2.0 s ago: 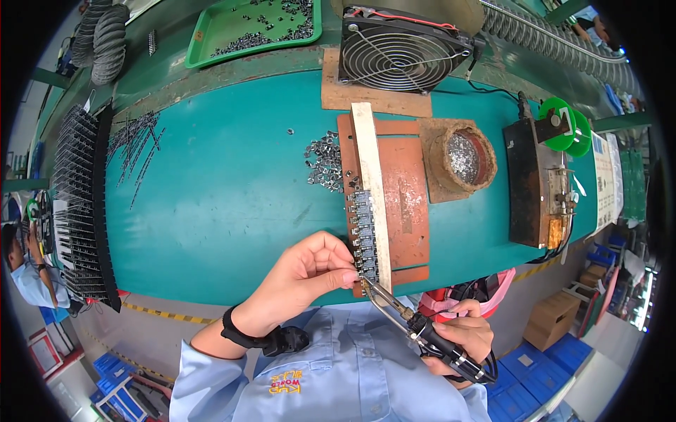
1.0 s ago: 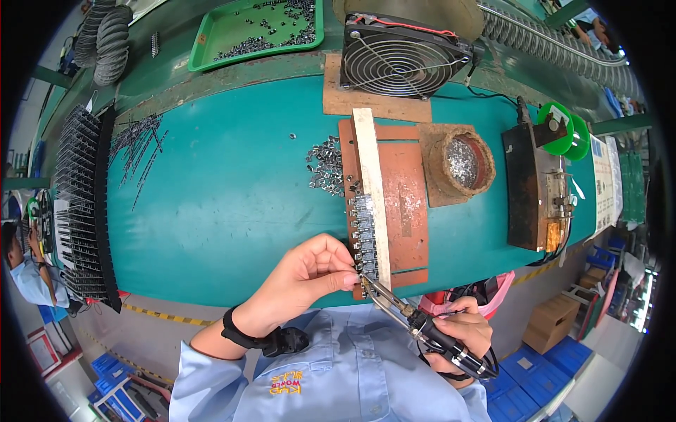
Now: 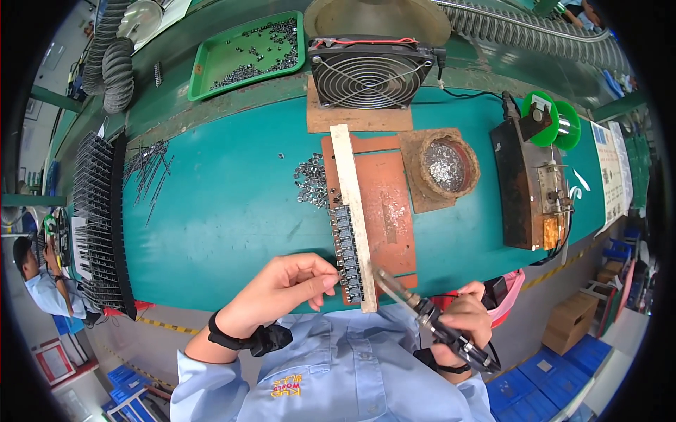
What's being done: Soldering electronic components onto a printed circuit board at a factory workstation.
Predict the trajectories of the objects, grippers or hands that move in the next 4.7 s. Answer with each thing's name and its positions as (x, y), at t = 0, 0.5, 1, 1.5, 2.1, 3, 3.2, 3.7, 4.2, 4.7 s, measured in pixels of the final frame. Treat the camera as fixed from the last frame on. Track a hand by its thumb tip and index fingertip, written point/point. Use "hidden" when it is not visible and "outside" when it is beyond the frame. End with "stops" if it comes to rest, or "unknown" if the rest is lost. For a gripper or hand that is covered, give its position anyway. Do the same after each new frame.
black soldering iron: (435, 322) (414, 332) (414, 335) (426, 329) (413, 331) (462, 240) stops
tiny black electronic component: hidden hidden hidden hidden hidden hidden hidden (318, 269) (341, 287) (343, 289)
left hand: (331, 280)/(335, 282) (339, 283)/(340, 290) (340, 283)/(341, 290) (339, 283)/(340, 290) (339, 284)/(340, 291) (293, 231)/(294, 228) (294, 209)/(292, 200) (311, 266)/(310, 265) (338, 289)/(337, 292) (339, 292)/(339, 294)
right hand: (426, 345)/(447, 316) (407, 356)/(423, 332) (408, 355)/(422, 333) (420, 351)/(438, 327) (409, 351)/(424, 329) (447, 263)/(468, 238) (443, 262)/(463, 237) stops

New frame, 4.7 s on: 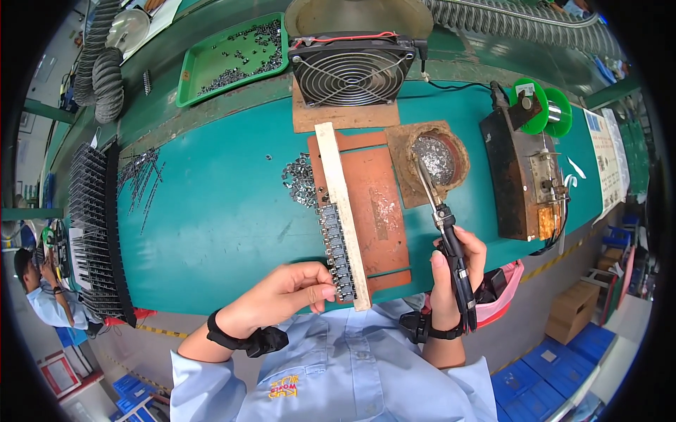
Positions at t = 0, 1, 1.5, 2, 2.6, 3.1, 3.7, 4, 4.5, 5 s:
black soldering iron: (449, 233) (410, 344) (409, 342) (409, 341) (410, 342) (475, 265) (442, 238) stops
tiny black electronic component: hidden hidden hidden hidden hidden hidden hidden (294, 196) (301, 261) (330, 299)
left hand: (331, 291)/(331, 293) (335, 290)/(334, 297) (336, 290)/(335, 297) (335, 289)/(336, 297) (336, 291)/(338, 297) (335, 289)/(339, 295) (290, 215)/(286, 202) (289, 205)/(287, 194) (293, 267)/(293, 260) (322, 303)/(326, 298)
right hand: (434, 254)/(455, 228) (404, 364)/(418, 343) (403, 366)/(420, 343) (406, 364)/(419, 341) (406, 366)/(421, 343) (453, 298)/(483, 269) (425, 264)/(452, 240) (422, 261)/(449, 239) stops

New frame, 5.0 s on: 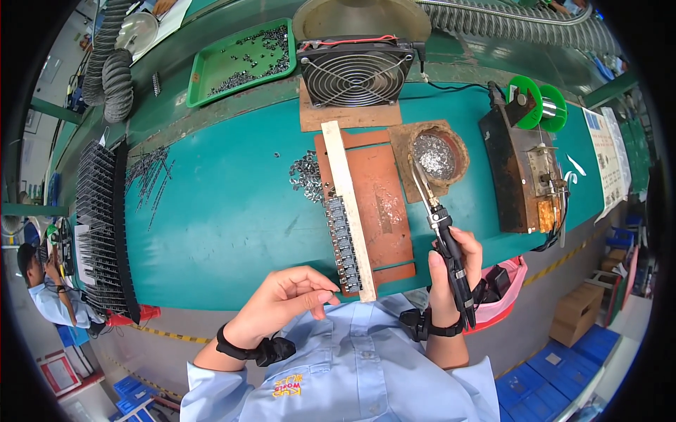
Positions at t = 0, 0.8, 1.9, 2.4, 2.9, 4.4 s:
black soldering iron: (444, 232) (443, 232) (442, 232) (442, 232) (441, 232) (390, 258)
left hand: (328, 296)/(333, 291) (330, 296)/(331, 288) (338, 294)/(334, 271) (336, 293)/(333, 268) (338, 293)/(337, 269) (343, 292)/(340, 278)
right hand: (431, 256)/(450, 230) (431, 256)/(452, 231) (427, 257)/(452, 232) (428, 258)/(450, 233) (427, 259)/(451, 233) (361, 296)/(372, 285)

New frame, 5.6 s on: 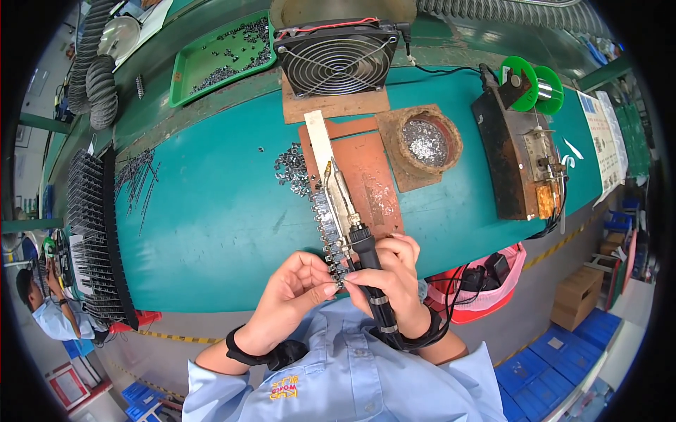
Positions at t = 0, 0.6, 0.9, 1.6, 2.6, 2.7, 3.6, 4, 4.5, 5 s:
black soldering iron: hidden (432, 275) (428, 288) (428, 301) (414, 334) (414, 333) (415, 334) (471, 238) (425, 220) (423, 220)

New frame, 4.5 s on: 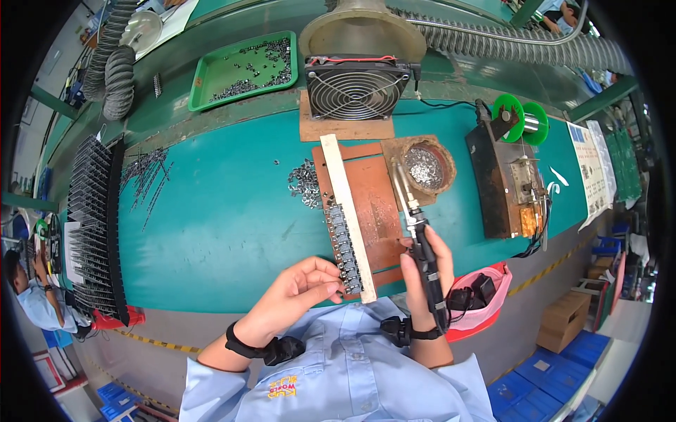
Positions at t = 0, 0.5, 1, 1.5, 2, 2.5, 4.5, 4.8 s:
black soldering iron: (420, 236) (419, 237) (417, 237) (417, 238) (418, 237) (417, 237) (426, 244) (457, 230)
narrow circuit board strip: (343, 249) (347, 251) (354, 241) (349, 225) (348, 225) (347, 225) (166, 84) (166, 84)
left hand: (337, 290)/(338, 278) (348, 301)/(346, 277) (355, 289)/(349, 265) (351, 267)/(330, 237) unknown
right hand: (404, 258)/(426, 230) (404, 260)/(424, 233) (402, 257)/(423, 230) (402, 256)/(423, 233) (402, 256)/(422, 232) (402, 257)/(422, 233) (409, 258)/(428, 234) (453, 249)/(456, 225)

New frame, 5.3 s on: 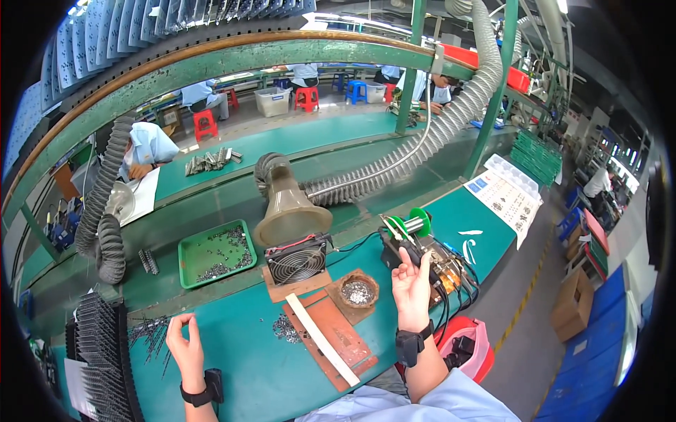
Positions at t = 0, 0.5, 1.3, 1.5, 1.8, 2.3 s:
left hand: (190, 321)/(190, 321) (199, 316)/(198, 316) outside/(354, 421) outside outside (323, 403)/(363, 416)
right hand: (430, 254)/(410, 249) (423, 258)/(407, 251) outside outside outside (303, 421)/(270, 395)

